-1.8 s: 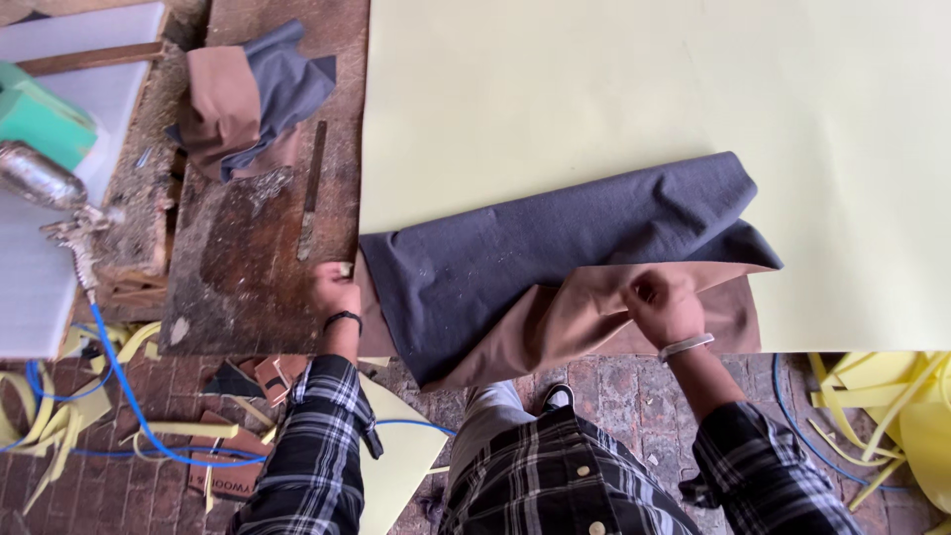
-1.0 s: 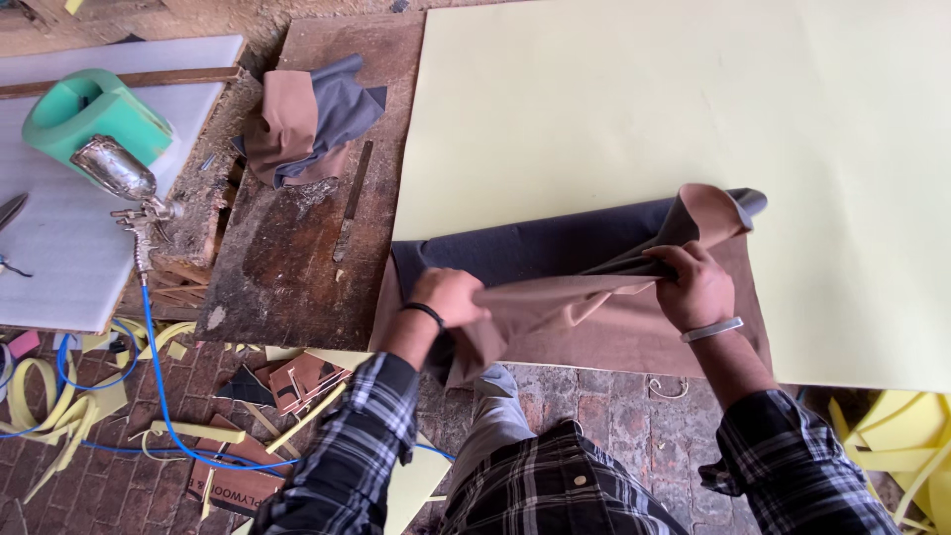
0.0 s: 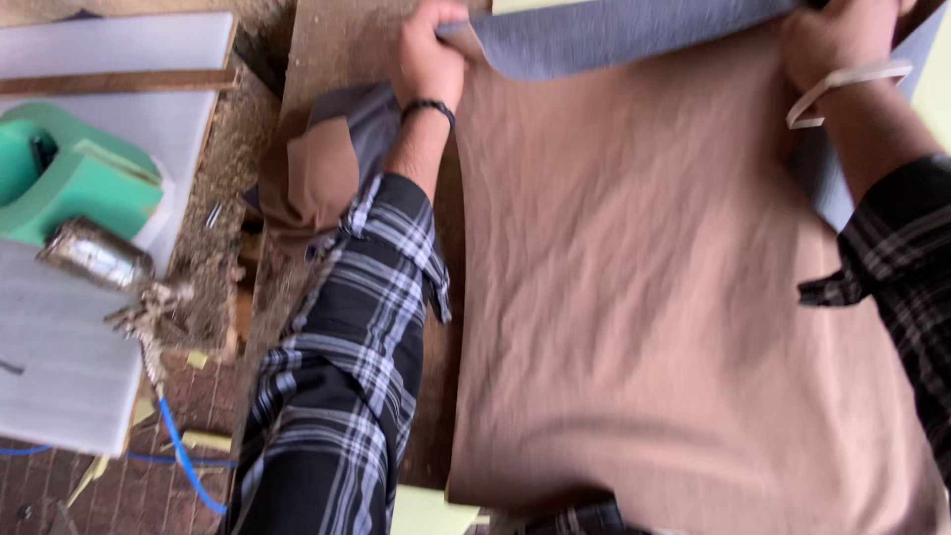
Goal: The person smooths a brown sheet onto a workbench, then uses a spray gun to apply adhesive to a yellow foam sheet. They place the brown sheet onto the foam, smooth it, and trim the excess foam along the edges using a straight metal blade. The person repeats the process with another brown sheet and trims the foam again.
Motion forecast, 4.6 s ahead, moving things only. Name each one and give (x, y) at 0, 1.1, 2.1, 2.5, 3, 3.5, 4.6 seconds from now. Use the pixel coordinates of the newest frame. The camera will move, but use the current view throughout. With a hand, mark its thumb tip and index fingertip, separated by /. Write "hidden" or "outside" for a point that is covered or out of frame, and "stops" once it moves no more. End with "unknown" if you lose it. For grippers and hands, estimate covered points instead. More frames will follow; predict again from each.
brown fabric sheet with grey backing: (654, 267) (629, 249) (624, 292) (590, 290) (604, 264) (596, 248) (587, 259)
left hand: (447, 33)/(458, 5) (500, 73)/(493, 73) (568, 79)/(551, 36) (693, 189)/(682, 139) (685, 183)/(672, 134) (712, 81)/(701, 37) (642, 274)/(635, 229)
right hand: (787, 21)/outside (710, 57)/(727, 55) (657, 198)/(672, 152) (792, 228)/(809, 210) (901, 96)/(905, 103) (888, 59)/(907, 63) (865, 316)/(878, 334)

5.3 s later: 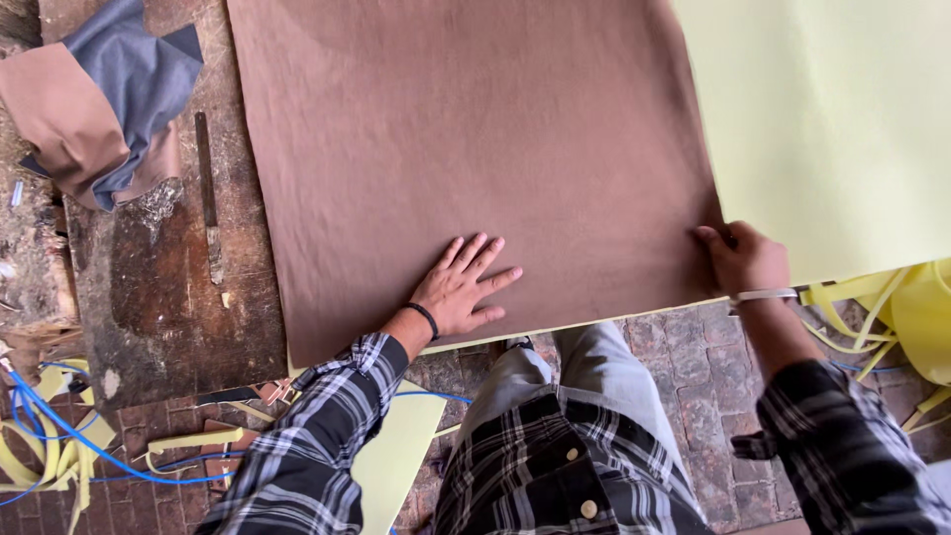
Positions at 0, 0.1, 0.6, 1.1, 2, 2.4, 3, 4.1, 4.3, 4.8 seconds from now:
brown fabric sheet with grey backing: (483, 134) (479, 134) (444, 127) (491, 86) stops
left hand: (502, 311)/(519, 267) (498, 318)/(515, 276) (556, 181)/(551, 135) (573, 252)/(577, 238) (454, 57)/(417, 11) (466, 49)/(425, 12) (370, 156)/(332, 118) (350, 298)/(329, 265) (351, 295)/(331, 272) (271, 237)/(247, 218)
right hand: (702, 225)/(724, 241) (692, 229)/(722, 242) (705, 242)/(735, 257) (540, 149)/(558, 99) outside outside outside (568, 245)/(624, 209) (662, 254)/(726, 223) (508, 243)/(511, 200)

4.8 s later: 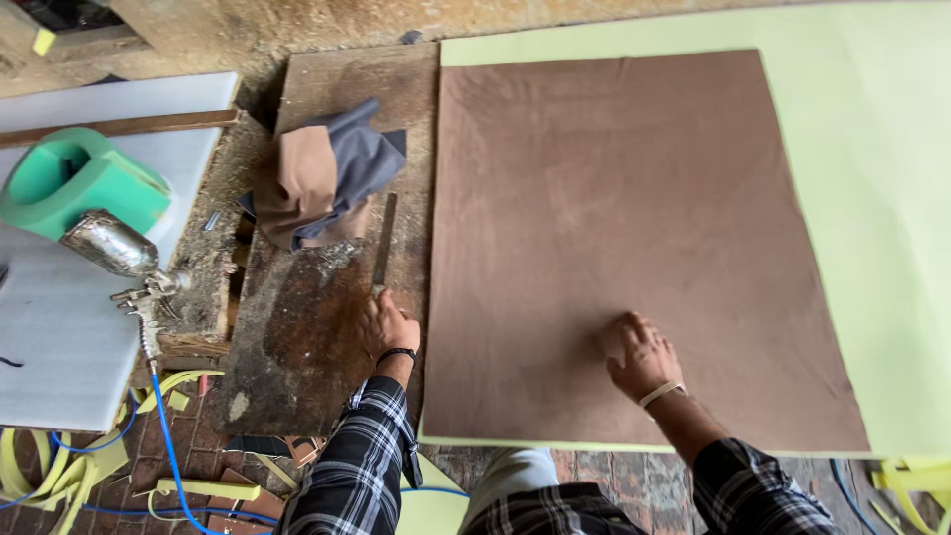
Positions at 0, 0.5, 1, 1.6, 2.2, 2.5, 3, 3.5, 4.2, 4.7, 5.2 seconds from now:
straight metal blade: (385, 253) (440, 269) (737, 208) (761, 77) (745, 79) (745, 86) (758, 124) (787, 233) (823, 376) (845, 455) (855, 476)
left hand: (401, 309)/(385, 288) (452, 306)/(448, 287) (713, 266)/(707, 258) (709, 233)/(688, 192) (706, 240)/(680, 202) (709, 237)/(684, 198) (714, 226)/(695, 186) (717, 237)/(698, 193) (755, 428)/(746, 368) (740, 437)/(737, 378) (734, 448)/(730, 385)
right hand: (616, 362)/(624, 324) (608, 358)/(609, 346) (736, 295)/(729, 283) (749, 145)/(752, 130) (736, 140)/(740, 123) (739, 143)/(741, 127) (753, 197)/(755, 177) (779, 315)/(784, 289) (818, 460)/(823, 432) outside/(840, 512) outside

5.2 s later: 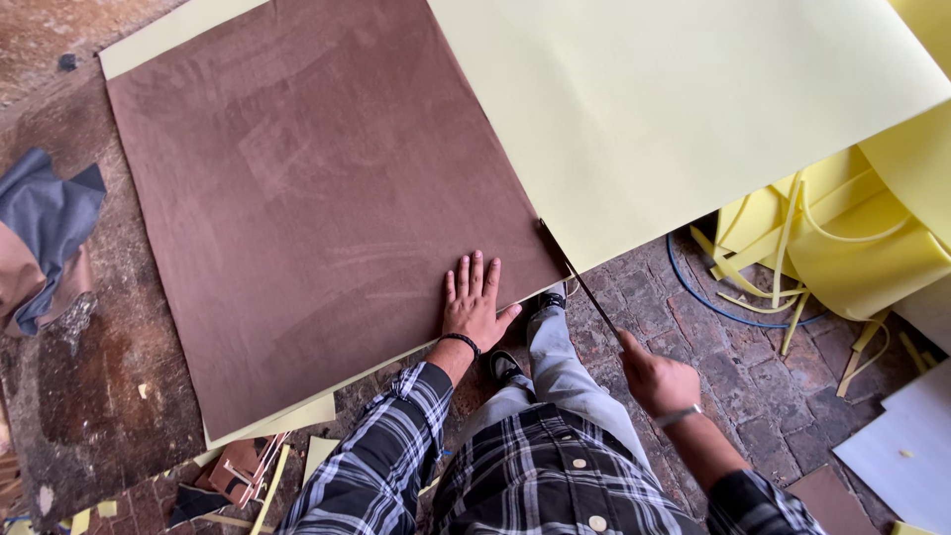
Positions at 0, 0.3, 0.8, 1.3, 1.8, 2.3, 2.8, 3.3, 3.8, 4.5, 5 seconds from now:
large pale yellow foam sheet: (684, 97) (684, 97) (684, 97) (684, 97) (664, 14) outside (593, 16) (532, 118) stops
straight metal blade: (582, 285) (580, 283) (583, 324) (628, 203) (652, 124) outside (667, 134) (411, 241) (263, 378) (285, 383) (298, 379)
left hand: (516, 306)/(494, 257) (516, 303)/(494, 255) (517, 317)/(476, 264) (524, 321)/(483, 252) (535, 323)/(493, 250) (530, 319)/(487, 246) (508, 297)/(456, 249) (449, 332)/(421, 317) (245, 404)/(249, 401) (259, 401)/(267, 399) (257, 413)/(265, 408)
right hand: (619, 355)/(618, 330) (621, 356)/(618, 331) (627, 402)/(623, 375) (624, 277)/(630, 273) (658, 164)/(667, 161) (774, 91)/(778, 81) (682, 187)/(690, 183) (487, 244)/(481, 240) (339, 354)/(324, 346) (337, 365)/(331, 355) (359, 353)/(353, 345)

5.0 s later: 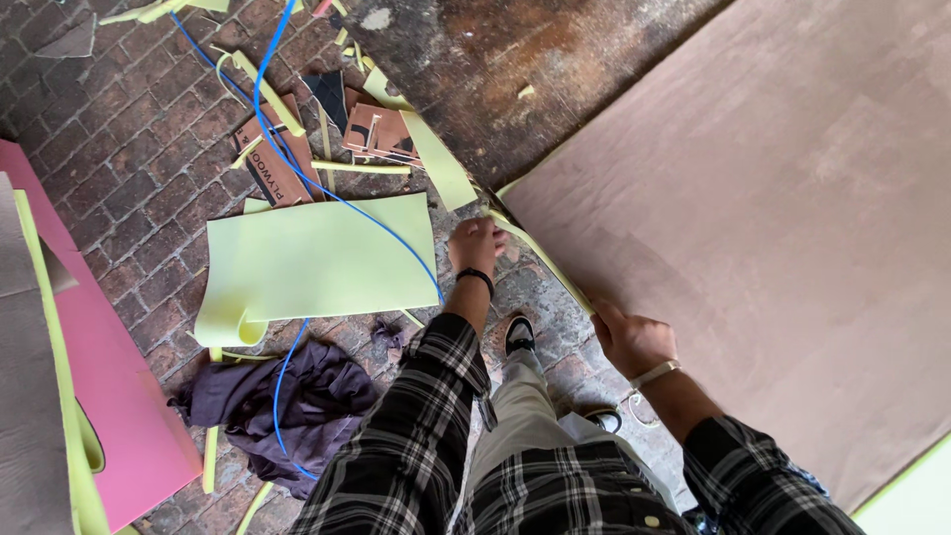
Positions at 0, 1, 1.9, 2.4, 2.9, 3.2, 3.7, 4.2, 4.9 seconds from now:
straight metal blade: (544, 256) (627, 354) (718, 458) (749, 499) (709, 386) (703, 334) (705, 272) (696, 229) (588, 232)
thin yellow foam strip: (535, 250) (589, 311) (627, 364) (618, 385) (568, 375) (539, 338) (492, 261) (499, 220) (487, 248)
left hand: (492, 216)/(495, 217) (612, 337)/(605, 339) (623, 347)/(620, 343) (575, 350)/(578, 343) (547, 341)/(543, 333) (512, 312)/(515, 303) (485, 244)/(495, 245) (501, 193)/(497, 193) (510, 246)/(509, 236)
right hand: (598, 324)/(601, 309) (681, 424)/(680, 405) (754, 517)/(751, 490) outside (711, 476)/(724, 456) (691, 424)/(702, 404) (669, 355)/(685, 343) (658, 290)/(657, 286) (523, 289)/(548, 284)

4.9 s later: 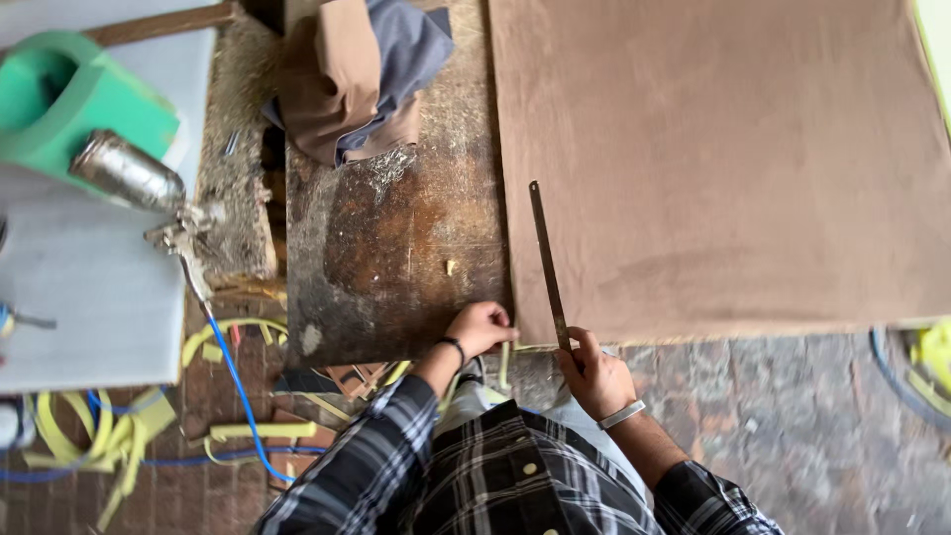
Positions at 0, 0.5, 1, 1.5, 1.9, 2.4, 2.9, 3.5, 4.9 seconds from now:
large pale yellow foam sheet: (939, 45) (939, 45) (939, 45) (939, 45) (939, 45) (939, 45) (939, 45) (939, 45) outside
straight metal blade: (550, 270) (534, 299) (536, 319) (542, 353) (540, 334) (537, 339) (629, 379) (875, 394) outside
thin yellow foam strip: (505, 354) (532, 364) (536, 358) (535, 363) (535, 355) (529, 359) (560, 410) (772, 443) hidden
left hand: (515, 332)/(507, 327) (534, 338)/(524, 332) (534, 335)/(525, 330) (534, 334)/(524, 329) (533, 332)/(523, 327) (531, 336)/(520, 330) (575, 394)/(591, 386) (801, 441)/(808, 438) outside
right hand: (561, 352)/(570, 329) (543, 382)/(553, 354) (541, 409)/(550, 380) (547, 434)/(555, 404) (544, 417)/(553, 391) (543, 424)/(553, 398) (598, 461)/(611, 449) (800, 461)/(805, 451) outside

